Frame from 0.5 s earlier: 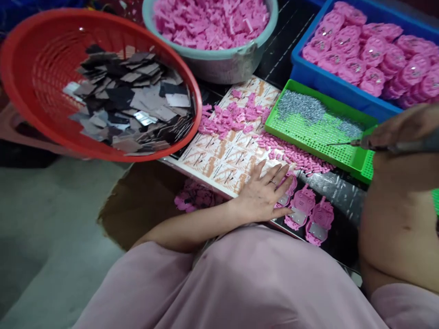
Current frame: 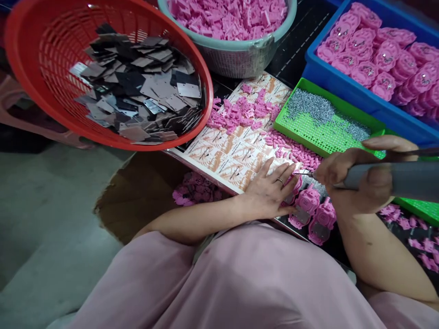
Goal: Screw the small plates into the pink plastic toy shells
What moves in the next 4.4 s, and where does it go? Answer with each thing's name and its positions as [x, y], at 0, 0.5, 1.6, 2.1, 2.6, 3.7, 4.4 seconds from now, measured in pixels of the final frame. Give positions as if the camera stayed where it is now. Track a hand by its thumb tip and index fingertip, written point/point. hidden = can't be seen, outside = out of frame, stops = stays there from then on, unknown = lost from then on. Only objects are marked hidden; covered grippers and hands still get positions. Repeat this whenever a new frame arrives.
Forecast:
grey electric screwdriver: [391, 179] outside hidden [423, 177] outside outside outside
left hand: [298, 210]/[297, 178] [295, 207]/[296, 176] [295, 207]/[295, 175] [295, 207]/[295, 176] [302, 215]/[305, 180] [310, 214]/[316, 191] [309, 215]/[314, 191]
right hand: [365, 171]/[372, 148] outside unknown

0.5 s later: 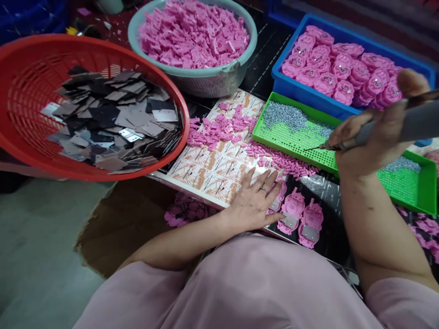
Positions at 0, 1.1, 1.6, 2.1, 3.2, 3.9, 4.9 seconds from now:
grey electric screwdriver: [394, 125] hidden [365, 178] [402, 123] [399, 194] [427, 176] [435, 177]
left hand: [284, 214]/[281, 183] [284, 213]/[280, 182] [284, 214]/[280, 182] [291, 221]/[290, 186] [299, 219]/[302, 194] stops

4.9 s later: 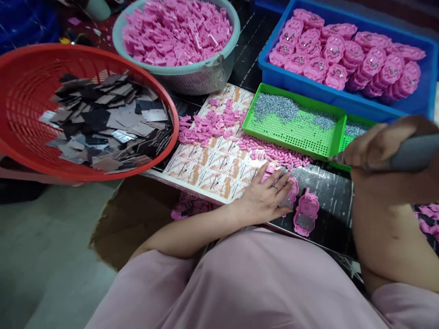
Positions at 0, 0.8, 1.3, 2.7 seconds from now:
grey electric screwdriver: [405, 155] [417, 167] outside hidden
left hand: [291, 209]/[292, 184] [292, 210]/[291, 185] [304, 227]/[309, 200] [306, 215]/[311, 191]
right hand: outside/[389, 138] [438, 147]/outside [370, 106]/[381, 90] unknown

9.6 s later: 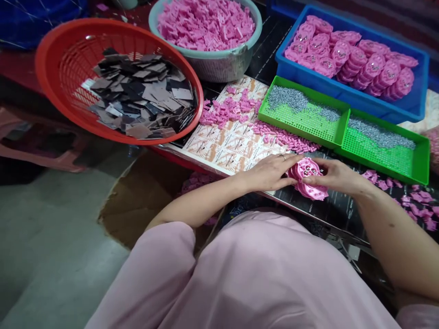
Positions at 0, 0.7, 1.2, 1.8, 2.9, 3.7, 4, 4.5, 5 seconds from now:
stack of pink toy shells: [309, 178] [312, 178] [354, 176] [334, 194] [319, 192] hidden hidden hidden hidden
pink toy face shell: hidden hidden hidden hidden hidden [260, 150] [256, 153] [248, 156] [247, 160]
pink toy face shell: hidden hidden hidden hidden [284, 158] [274, 168] stops
pink toy face shell: hidden hidden [308, 185] [304, 179] [299, 175] [299, 175] [299, 175] [297, 180] [299, 179]
left hand: [296, 182]/[305, 158] [296, 181]/[307, 155] [292, 189]/[321, 166] [294, 185]/[301, 171] [291, 167]/[287, 141] [272, 159]/[264, 136] [265, 161]/[259, 139] [254, 154]/[249, 129] [237, 149]/[231, 130]
right hand: [303, 179]/[300, 165] [311, 188]/[329, 152] [341, 188]/[368, 156] [332, 203]/[337, 181] [330, 190]/[311, 182] [351, 204]/[334, 199] [342, 194]/[326, 186] [306, 173]/[291, 171] [314, 175]/[302, 171]

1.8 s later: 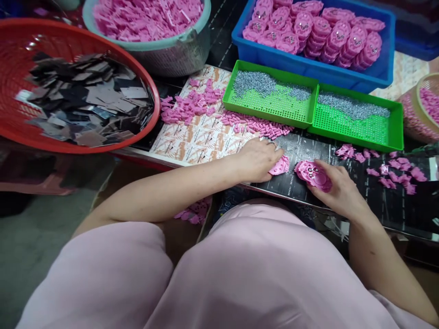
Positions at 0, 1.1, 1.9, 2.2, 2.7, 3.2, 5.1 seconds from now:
stack of pink toy shells: [313, 175] [297, 175] hidden hidden hidden hidden hidden
pink toy face shell: hidden hidden [232, 141] [229, 146] [221, 150] [220, 154] [221, 157]
pink toy face shell: hidden [256, 146] [248, 158] [249, 159] [249, 159] [249, 159] [245, 156]
pink toy face shell: [279, 164] [273, 161] [273, 161] [273, 161] [273, 166] [276, 165] [289, 171]
pink toy face shell: hidden hidden [330, 184] [320, 181] stops
left hand: [270, 172]/[276, 156] [264, 154]/[257, 128] [243, 149]/[233, 126] [238, 152]/[229, 130] [223, 146]/[214, 122] [206, 144]/[197, 125] [226, 171]/[223, 145]
right hand: [311, 184]/[313, 161] [307, 171]/[288, 166] [329, 182]/[314, 180] [316, 173]/[301, 168] [281, 157]/[267, 158] [291, 159]/[279, 156] [243, 147]/[257, 139]

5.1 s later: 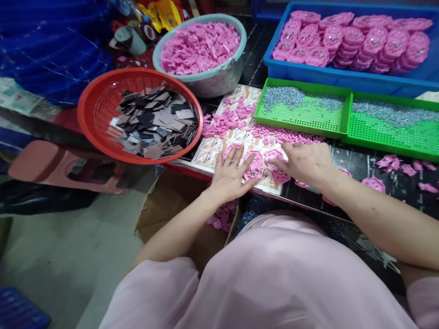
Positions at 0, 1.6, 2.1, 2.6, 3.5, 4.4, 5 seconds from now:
pink toy face shell: [233, 155] [264, 161] stops
pink toy face shell: [253, 165] [287, 166] stops
pink toy face shell: [277, 165] [311, 178] stops
bunch of small grey plates: hidden hidden hidden [152, 95] [284, 141] [343, 166] [359, 164]
small grey plate: hidden hidden hidden hidden [292, 153] [373, 193] [367, 190]
left hand: [257, 179]/[254, 154] [212, 121]/[211, 117] [182, 114]/[180, 101] [161, 98]/[160, 90] [289, 143]/[288, 137] [361, 175]/[346, 167] [378, 169]/[349, 160]

